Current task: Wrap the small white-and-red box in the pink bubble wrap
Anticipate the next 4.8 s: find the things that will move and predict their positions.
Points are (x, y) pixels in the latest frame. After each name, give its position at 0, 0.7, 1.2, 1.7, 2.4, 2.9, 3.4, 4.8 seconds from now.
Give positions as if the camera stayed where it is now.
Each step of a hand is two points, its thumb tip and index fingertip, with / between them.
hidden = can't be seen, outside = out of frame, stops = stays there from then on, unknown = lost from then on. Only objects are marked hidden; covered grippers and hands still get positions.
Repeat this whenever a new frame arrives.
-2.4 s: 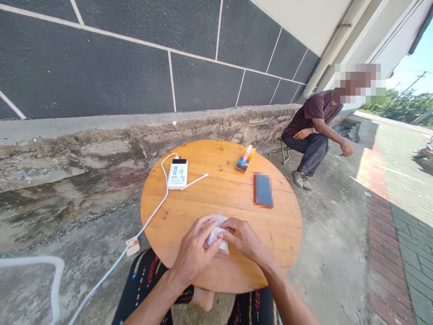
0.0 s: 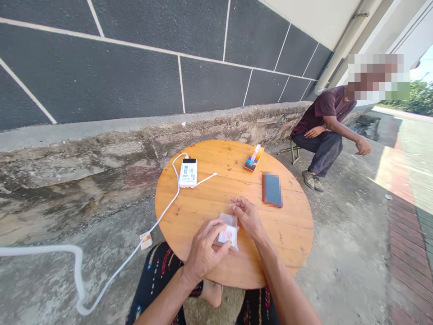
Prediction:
small white-and-red box in pink bubble wrap: (227, 234) (226, 232) (223, 232) (225, 232) (229, 230) (229, 213) stops
left hand: (223, 241)/(227, 228) (224, 240)/(226, 226) (225, 238)/(225, 220) (222, 240)/(226, 221) (222, 237)/(230, 210) (204, 283)/(214, 268) (152, 324)/(163, 302) outside
right hand: (231, 206)/(231, 202) (232, 219)/(231, 215) (234, 234)/(225, 233) (256, 269)/(239, 257) (255, 280)/(247, 265) (255, 280)/(248, 264) outside/(249, 310) outside

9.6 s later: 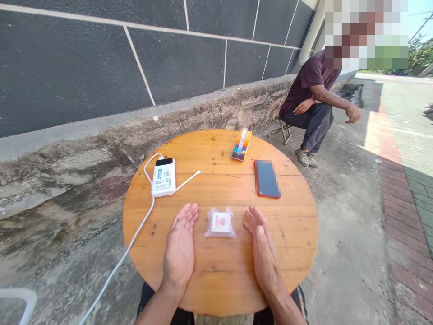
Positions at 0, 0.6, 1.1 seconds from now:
left hand: (178, 218)/(190, 206) (210, 231)/(200, 205) (215, 230)/(214, 211)
right hand: (260, 227)/(254, 210) (246, 230)/(246, 213) (237, 231)/(233, 222)

